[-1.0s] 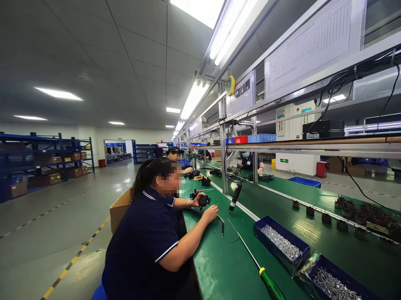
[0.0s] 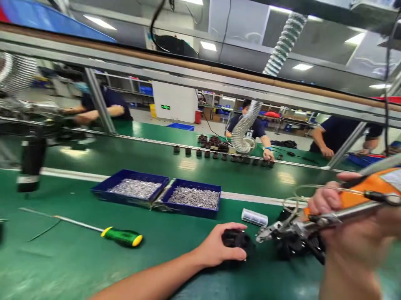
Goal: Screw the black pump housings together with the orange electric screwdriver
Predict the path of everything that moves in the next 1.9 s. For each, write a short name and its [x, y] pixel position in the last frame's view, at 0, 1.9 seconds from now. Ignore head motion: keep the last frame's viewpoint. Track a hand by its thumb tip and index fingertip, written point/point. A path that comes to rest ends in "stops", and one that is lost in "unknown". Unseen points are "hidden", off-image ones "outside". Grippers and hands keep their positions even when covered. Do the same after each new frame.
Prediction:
orange electric screwdriver: [363, 195] outside
black pump housing: [236, 242] [244, 251]
left hand: [246, 259]/[245, 230] [249, 286]/[239, 221]
right hand: outside/[344, 180] outside

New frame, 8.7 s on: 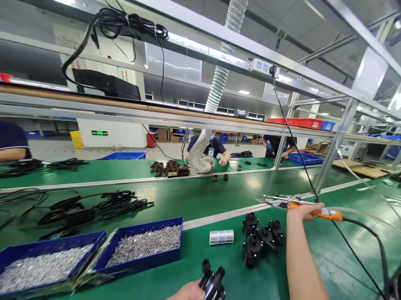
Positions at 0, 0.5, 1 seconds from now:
orange electric screwdriver: [308, 209] [301, 224] [300, 233]
right hand: [320, 208]/[313, 206] [312, 217]/[305, 215] [315, 240]/[308, 245]

